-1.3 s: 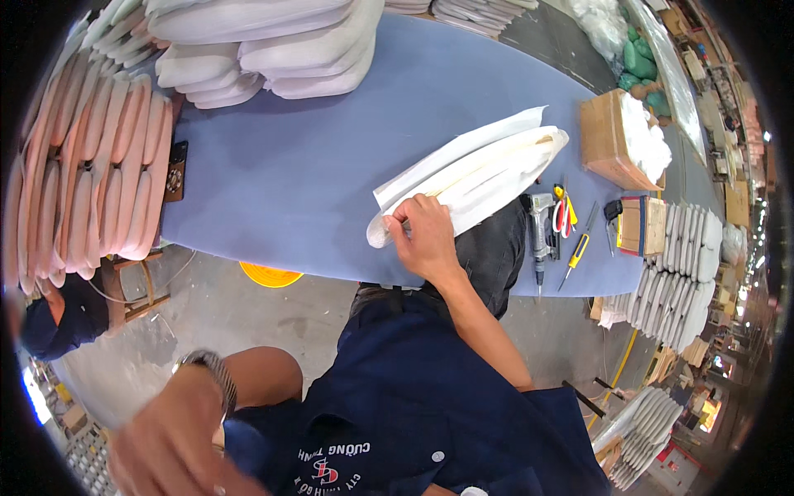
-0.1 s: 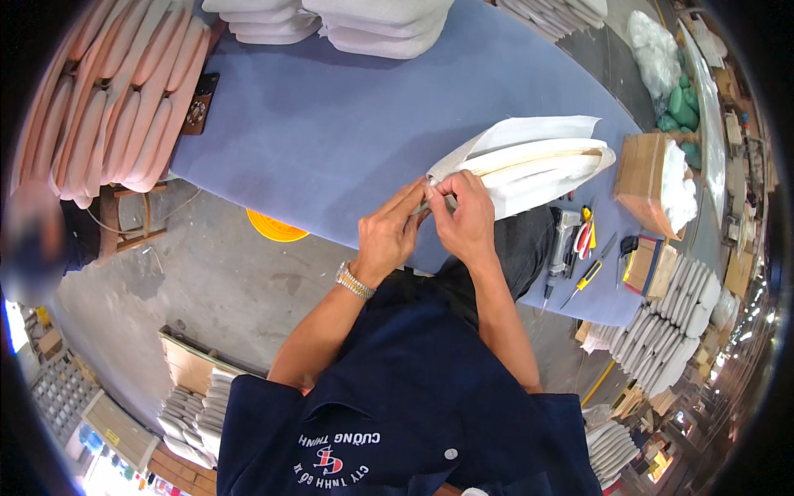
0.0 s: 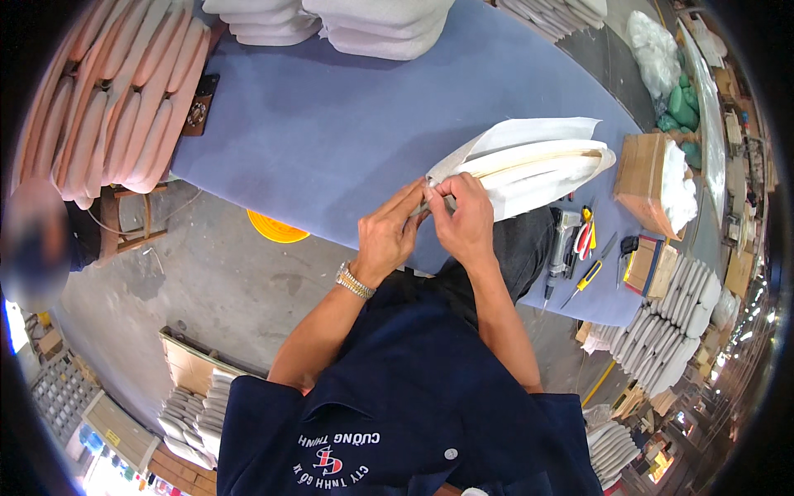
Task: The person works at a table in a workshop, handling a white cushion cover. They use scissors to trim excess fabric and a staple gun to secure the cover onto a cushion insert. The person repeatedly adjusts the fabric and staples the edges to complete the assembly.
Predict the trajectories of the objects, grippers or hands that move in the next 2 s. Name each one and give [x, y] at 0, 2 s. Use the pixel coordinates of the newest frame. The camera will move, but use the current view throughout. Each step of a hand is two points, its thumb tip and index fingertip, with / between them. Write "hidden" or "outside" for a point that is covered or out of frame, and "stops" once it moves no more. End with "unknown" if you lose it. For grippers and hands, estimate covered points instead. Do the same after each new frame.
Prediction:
cushion with light grey fabric cover: [524, 169] [490, 148]
left hand: [418, 213]/[424, 183] [396, 222]/[387, 198]
right hand: [429, 191]/[440, 198] [547, 212]/[553, 207]

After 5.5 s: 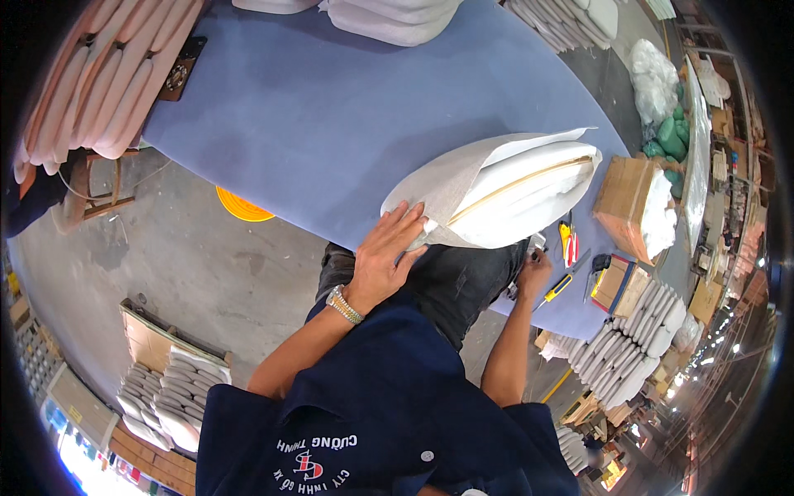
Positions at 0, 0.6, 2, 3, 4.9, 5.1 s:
cushion with light grey fabric cover: [496, 190] [493, 190] [511, 171] [500, 156] stops
silver pneumatic staple gun: [533, 252] [528, 259] [528, 259] [528, 259] [459, 237] [458, 239]
left hand: [422, 249]/[423, 218] [425, 252]/[433, 222] [401, 238]/[396, 206] [404, 216]/[401, 186] [414, 222]/[415, 189] [410, 225]/[412, 192]
right hand: [526, 256]/[537, 251] [436, 259]/[444, 250] [403, 221]/[413, 229] [446, 211]/[447, 198] [446, 261]/[450, 242] [441, 265]/[444, 245]

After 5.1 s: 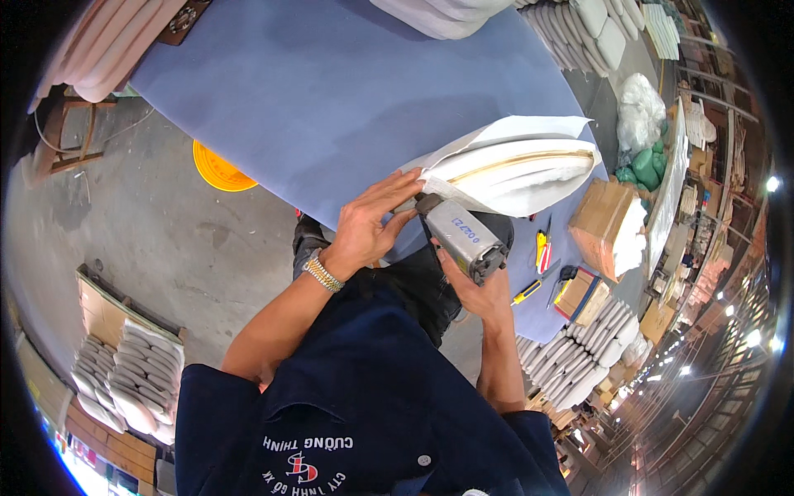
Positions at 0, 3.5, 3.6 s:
silver pneumatic staple gun: [462, 236] [455, 253] [455, 252]
left hand: [411, 216]/[420, 183] [400, 208]/[408, 173] [400, 207]/[407, 172]
right hand: [439, 259]/[443, 240] [427, 276]/[435, 246] [429, 267]/[435, 246]

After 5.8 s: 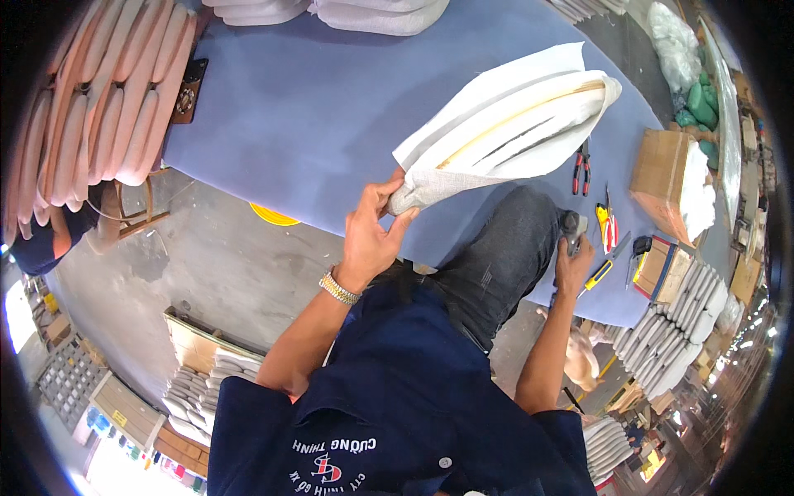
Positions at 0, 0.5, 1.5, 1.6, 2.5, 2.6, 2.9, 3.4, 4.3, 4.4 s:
cushion with light grey fabric cover: [506, 126] [518, 190] [501, 152] [483, 148] [455, 246] [460, 234] [526, 193] [532, 190] [575, 181] [574, 182]
left hand: [415, 211]/[399, 184] [453, 291]/[455, 244] unknown
right hand: [561, 239]/[581, 232] [555, 202]/[547, 196] [471, 239]/[493, 212] [446, 245]/[473, 210] [486, 184]/[501, 183] [516, 165]/[507, 182] [634, 145]/[637, 142] [585, 158]/[584, 151] [598, 146]/[596, 155] [602, 146]/[598, 154]

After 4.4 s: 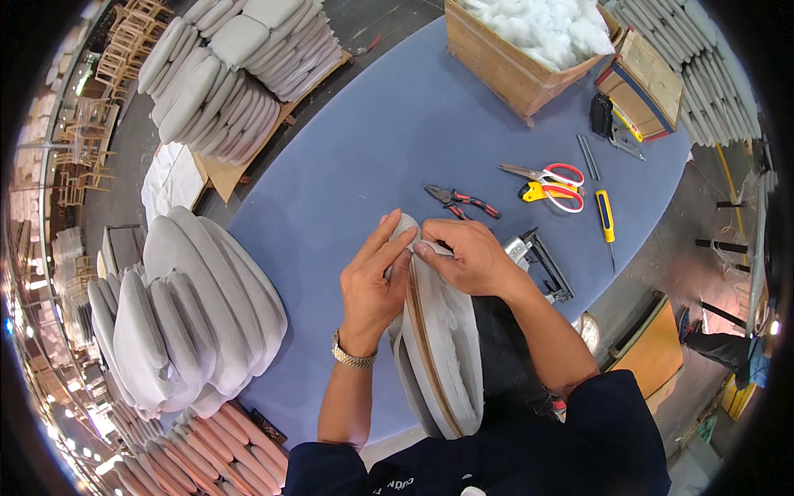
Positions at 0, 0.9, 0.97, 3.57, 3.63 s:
cushion with light grey fabric cover: [434, 329] [440, 331] [437, 329] [428, 305] [427, 305]
silver pneumatic staple gun: [533, 264] [533, 264] [533, 264] [484, 264] [484, 265]
left hand: [400, 252]/[411, 225] [397, 260]/[406, 260] [383, 253]/[397, 254] [429, 266]/[428, 208] [429, 266]/[428, 208]
right hand: [419, 249]/[432, 248] [427, 291]/[429, 282] [427, 289]/[429, 280] [481, 290]/[464, 227] [485, 293]/[462, 228]

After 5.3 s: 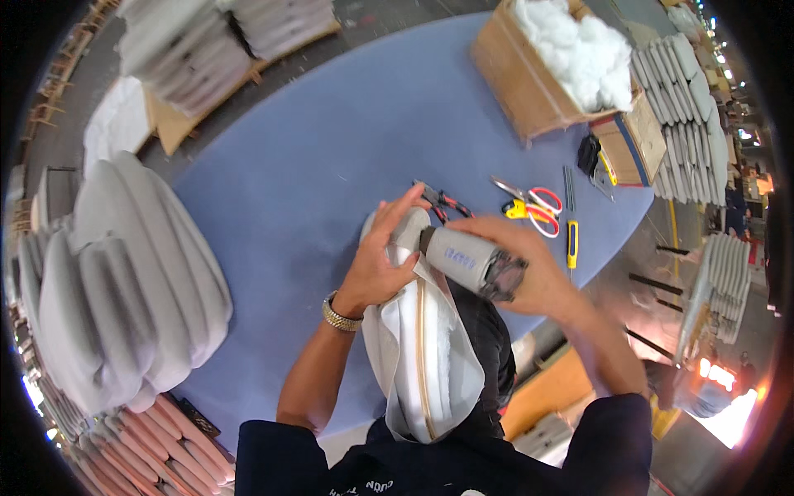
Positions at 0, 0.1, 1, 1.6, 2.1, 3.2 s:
silver pneumatic staple gun: [469, 260] [481, 287] [505, 300] stops
right hand: [476, 296]/[458, 234] [481, 309]/[475, 248] [448, 310]/[446, 285] [430, 327]/[443, 281] [434, 322]/[446, 277] [435, 329]/[445, 285]

